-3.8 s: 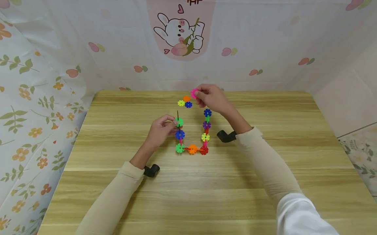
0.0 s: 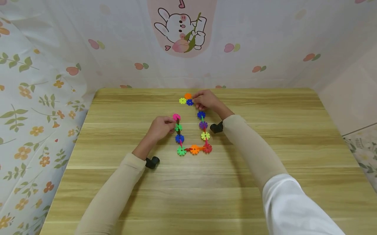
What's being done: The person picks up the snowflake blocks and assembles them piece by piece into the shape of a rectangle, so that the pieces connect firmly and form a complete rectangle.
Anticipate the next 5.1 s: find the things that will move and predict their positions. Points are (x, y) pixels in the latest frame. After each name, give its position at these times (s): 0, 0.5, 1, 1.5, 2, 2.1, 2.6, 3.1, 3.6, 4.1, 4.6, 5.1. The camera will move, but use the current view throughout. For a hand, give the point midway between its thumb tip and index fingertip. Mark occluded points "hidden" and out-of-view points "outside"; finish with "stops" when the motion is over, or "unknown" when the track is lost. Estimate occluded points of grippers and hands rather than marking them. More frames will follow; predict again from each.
blue snowflake block: (190, 102) (189, 102) (190, 103) (192, 103) (197, 101) (196, 103) (189, 109) (185, 112) (184, 115) stops
left hand: (178, 124) (175, 116) stops
right hand: (194, 99) (192, 101) (194, 104) (196, 105) (200, 103) (199, 104) (192, 111) (188, 114) (187, 116) stops

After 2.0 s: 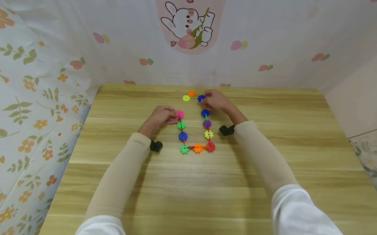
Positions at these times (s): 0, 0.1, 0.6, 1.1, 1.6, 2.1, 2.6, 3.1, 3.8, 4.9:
blue snowflake block: (201, 99) (200, 101) (194, 107) (189, 110) (188, 112) (186, 112) (186, 112) (186, 112) (186, 111) (188, 109)
right hand: (204, 101) (203, 103) (196, 109) (192, 111) (191, 114) (189, 113) (189, 114) (190, 113) (195, 93) (196, 95)

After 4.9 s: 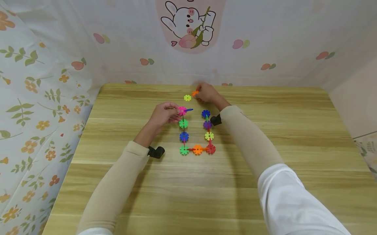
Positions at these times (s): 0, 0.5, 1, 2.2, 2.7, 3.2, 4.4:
orange snowflake block: (195, 93) (200, 93) (202, 95) (198, 108) (196, 108) (195, 110) (191, 110)
left hand: (181, 110) (183, 109) (181, 110) (183, 110) (186, 110) (187, 110) (189, 110)
right hand: (197, 94) (202, 97) (205, 97) (201, 111) (198, 111) (197, 113) (194, 96)

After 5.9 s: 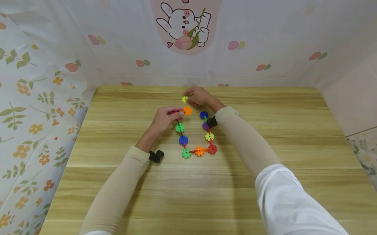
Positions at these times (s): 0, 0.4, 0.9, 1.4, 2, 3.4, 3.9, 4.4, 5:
yellow snowflake block: (185, 99) (190, 98) (191, 96) (193, 98) (192, 104) (189, 108) (190, 109) (190, 109) (193, 110)
right hand: (187, 99) (193, 100) (194, 97) (195, 100) (195, 106) (201, 105) (203, 108) (204, 109) (202, 106)

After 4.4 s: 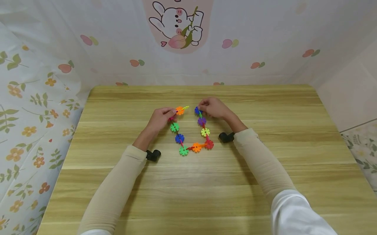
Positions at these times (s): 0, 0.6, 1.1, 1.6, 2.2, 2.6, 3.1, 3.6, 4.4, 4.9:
multicolored snowflake block frame: (191, 130) (190, 130) (191, 130) (192, 131) (191, 131) (191, 131) (190, 132) (191, 131) (191, 124) (193, 121)
left hand: (178, 111) (180, 112) (181, 112) (182, 112) (183, 112) (184, 111) (184, 112) (186, 110) (183, 104) (178, 110)
right hand: (200, 108) (197, 105) (196, 106) (198, 107) (197, 106) (196, 105) (194, 107) (196, 106) (202, 121) (212, 116)

